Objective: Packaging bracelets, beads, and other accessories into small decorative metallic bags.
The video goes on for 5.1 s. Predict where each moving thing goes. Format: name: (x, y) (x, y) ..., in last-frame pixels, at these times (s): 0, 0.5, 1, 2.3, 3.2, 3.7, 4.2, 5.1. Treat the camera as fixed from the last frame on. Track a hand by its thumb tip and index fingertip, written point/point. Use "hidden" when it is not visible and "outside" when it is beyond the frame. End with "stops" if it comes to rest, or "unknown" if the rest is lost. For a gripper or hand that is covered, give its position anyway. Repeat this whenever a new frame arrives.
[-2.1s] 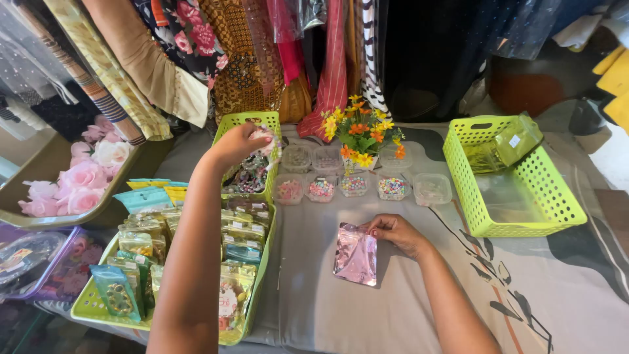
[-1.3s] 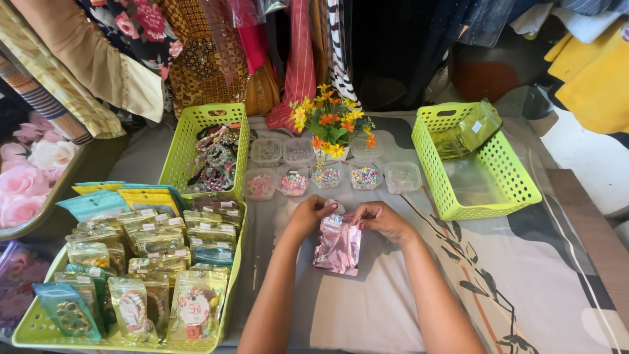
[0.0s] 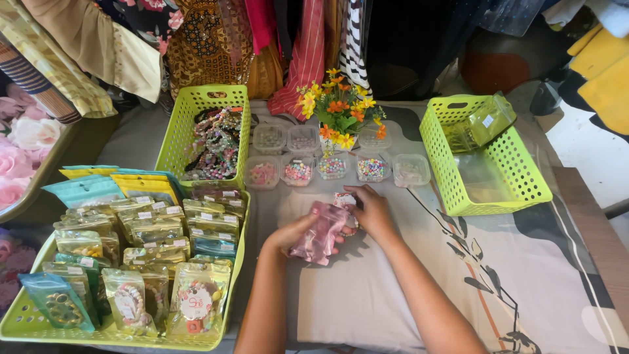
pink metallic pouch: (320, 234) (313, 229) (313, 229) (319, 220) (320, 224) (326, 236) (330, 241) (325, 234)
beaded bracelet with white tag: (346, 209) (348, 221) (345, 221) (346, 231) (368, 207) (335, 199) (328, 220) (324, 228)
left hand: (311, 205)/(340, 216) (316, 204)/(333, 213) (315, 202)/(332, 212) (315, 197)/(332, 200) (301, 195)/(338, 201) (301, 212)/(351, 214) (307, 209)/(353, 213) (307, 194)/(341, 198)
right hand: (346, 206)/(346, 187) (352, 211)/(350, 206) (349, 214)/(355, 204) (348, 235)/(353, 219) (366, 206)/(363, 200) (340, 206)/(335, 196) (333, 221)/(324, 212) (324, 200)/(317, 194)

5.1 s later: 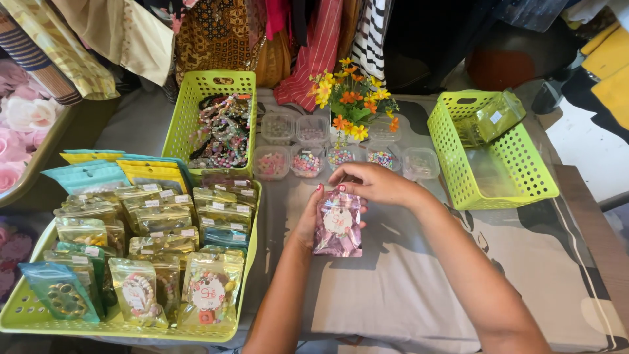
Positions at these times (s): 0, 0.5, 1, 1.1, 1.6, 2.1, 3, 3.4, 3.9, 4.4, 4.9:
pink metallic pouch: (339, 224) (339, 226) (340, 180) (338, 181) (315, 186) (312, 190) (315, 191) (322, 192) (319, 188) stops
beaded bracelet with white tag: (338, 218) (340, 230) (333, 181) (332, 181) (311, 186) (307, 185) (312, 186) (317, 186) (312, 183) stops
left hand: (321, 183)/(354, 188) (318, 184)/(358, 193) (334, 187)/(333, 176) (333, 185)/(331, 173) (312, 185)/(320, 165) (295, 183)/(308, 165) (300, 184)/(314, 166) (312, 186)/(322, 166) (308, 184)/(316, 165) (313, 187)/(320, 174) (312, 185)/(318, 175)
right hand: (341, 190)/(332, 183) (344, 215)/(343, 205) (365, 185)/(369, 175) (362, 188)/(366, 176) (340, 206)/(333, 195) (344, 232)/(329, 212) (344, 224)/(329, 205) (340, 226)/(330, 209) (347, 221)/(339, 200) stops

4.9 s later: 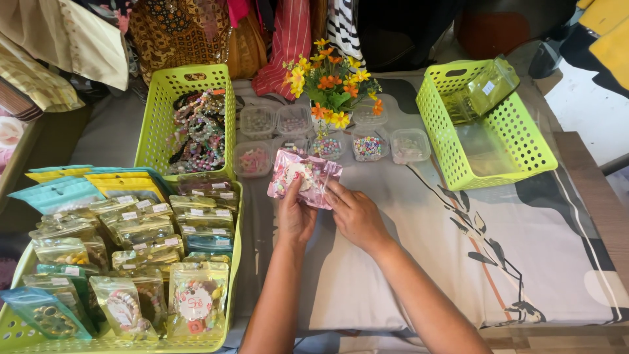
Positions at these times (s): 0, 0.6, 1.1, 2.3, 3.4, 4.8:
pink metallic pouch: (305, 179) (305, 177) (308, 176) (347, 185) (344, 211) (340, 214)
beaded bracelet with white tag: (297, 176) (296, 173) (299, 172) (345, 187) (343, 221) (339, 218)
left hand: (297, 179)/(302, 168) (306, 179)/(306, 168) (310, 181)/(310, 170) (328, 196)/(325, 180) (347, 207)/(346, 200) (338, 193)/(337, 192)
right hand: (337, 212)/(326, 193) (332, 218)/(314, 199) (337, 210)/(329, 192) (363, 180)/(366, 173) (356, 199)/(356, 207) (343, 198)/(347, 172)

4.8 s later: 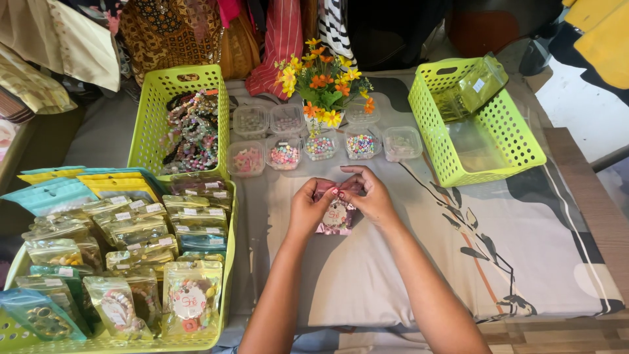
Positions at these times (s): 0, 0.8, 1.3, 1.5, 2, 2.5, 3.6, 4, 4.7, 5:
pink metallic pouch: (336, 211) (338, 199) (317, 193) (312, 210) outside outside outside stops
beaded bracelet with white tag: (335, 214) (336, 205) (320, 193) (321, 202) (152, 248) (8, 323) hidden hidden hidden hidden
gold packet with pink and white bracelet: (114, 308) (114, 308) (114, 308) (114, 308) (114, 308) (114, 308) (114, 308) (114, 308) (112, 323) (122, 337)
left hand: (334, 190)/(332, 189) (327, 187)/(326, 180) (302, 176)/(300, 171) (304, 182)/(302, 177) (117, 234)/(113, 220) outside (82, 255)/(74, 248) (128, 247)/(116, 246) (134, 276)/(132, 253) (139, 332)/(139, 270)
right hand: (338, 195)/(342, 169) (351, 180)/(355, 164) (339, 200)/(333, 179) (337, 203)/(330, 182) (334, 202)/(329, 180) (335, 202)/(328, 181) stops

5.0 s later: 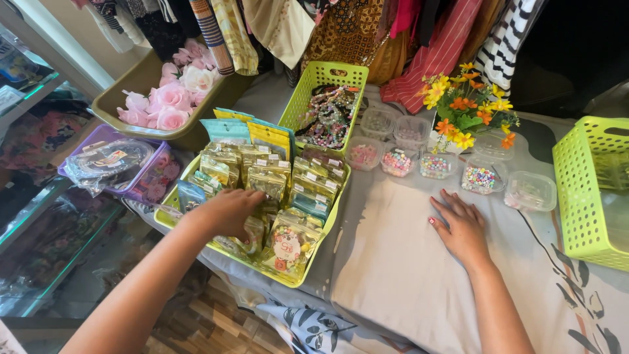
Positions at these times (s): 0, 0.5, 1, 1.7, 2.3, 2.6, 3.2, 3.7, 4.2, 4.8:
empty gold metallic pouch: hidden hidden hidden hidden hidden hidden hidden outside outside (436, 205)
gold packet with pink and white bracelet: (232, 244) (240, 232) stops
left hand: (246, 245)/(261, 201) (254, 231)/(269, 187) (213, 255)/(237, 209) (287, 210)/(279, 160) (449, 193)/(450, 191) (449, 195)/(450, 196) (454, 207)/(454, 202) (453, 205)/(453, 200) (455, 205)/(454, 201) (438, 188)/(432, 176)
right hand: (432, 222)/(433, 200) (432, 223)/(432, 201) (432, 224)/(432, 201) (431, 221)/(432, 199) (448, 213)/(450, 203) (491, 193)/(494, 184) (623, 169)/(618, 159) (624, 169)/(622, 172) outside (461, 194)/(447, 185)

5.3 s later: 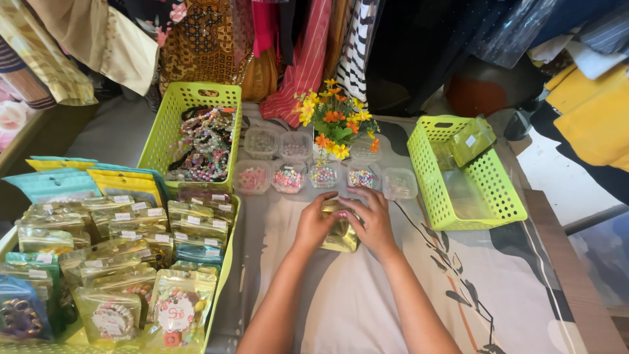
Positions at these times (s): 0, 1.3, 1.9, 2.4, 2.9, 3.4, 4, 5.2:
empty gold metallic pouch: (339, 227) (354, 213) (350, 209) (350, 207) (341, 230) (330, 235) stops
left hand: (341, 213)/(334, 193) (365, 227)/(344, 187) (358, 228)/(342, 190) (361, 220)/(340, 192) (335, 198)/(320, 176) (215, 108)/(199, 97) (200, 112)/(190, 111) (354, 172)/(354, 177)
right hand: (347, 213)/(341, 198) (361, 209)/(359, 208) (355, 219)/(351, 210) (357, 216)/(360, 206) (358, 208)/(353, 209) (349, 215)/(348, 217) stops

